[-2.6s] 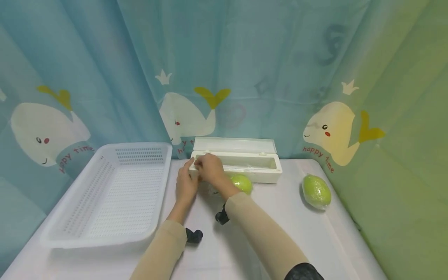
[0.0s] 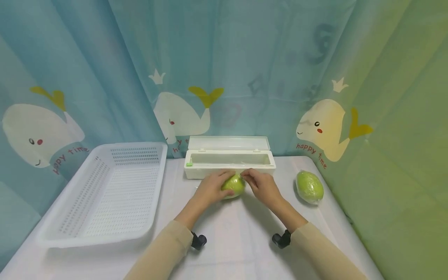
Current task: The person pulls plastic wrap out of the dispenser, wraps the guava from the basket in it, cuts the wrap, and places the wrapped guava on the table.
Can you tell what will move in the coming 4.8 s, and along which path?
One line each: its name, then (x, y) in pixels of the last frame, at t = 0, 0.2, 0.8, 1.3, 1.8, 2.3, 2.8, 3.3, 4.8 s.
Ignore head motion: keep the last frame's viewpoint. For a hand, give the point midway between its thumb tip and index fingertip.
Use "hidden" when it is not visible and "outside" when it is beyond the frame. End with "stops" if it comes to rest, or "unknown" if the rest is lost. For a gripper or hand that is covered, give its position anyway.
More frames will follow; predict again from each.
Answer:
left hand: (235, 183) (236, 181) (237, 180) (237, 180) (239, 184) (240, 184) (234, 178) (229, 183) (224, 177)
right hand: (243, 178) (239, 183) (237, 186) (236, 190) (245, 182) (242, 192) (246, 185) (236, 190) (237, 202)

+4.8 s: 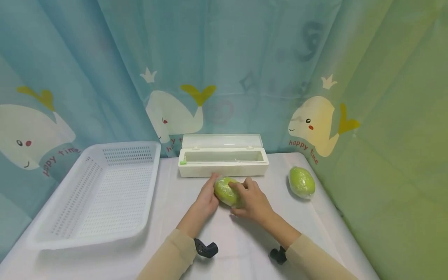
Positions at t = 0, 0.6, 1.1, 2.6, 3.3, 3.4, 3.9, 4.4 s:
green guava in plastic wrap: (228, 191) (232, 197) (228, 198) (245, 202) (239, 200) (239, 200) (239, 198) (242, 198)
left hand: (218, 174) (229, 180) (227, 181) (249, 186) (240, 183) (238, 183) (237, 182) (238, 174)
right hand: (231, 199) (233, 205) (231, 207) (242, 205) (239, 205) (238, 204) (235, 200) (238, 195)

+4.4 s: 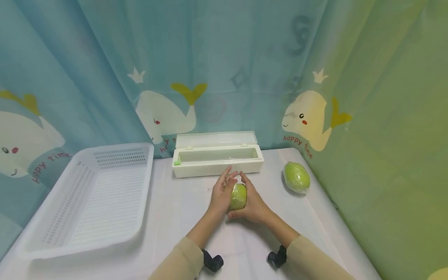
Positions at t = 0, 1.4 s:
green guava in plastic wrap: (238, 196) (251, 194)
left hand: (233, 173) (240, 188)
right hand: (234, 194) (256, 190)

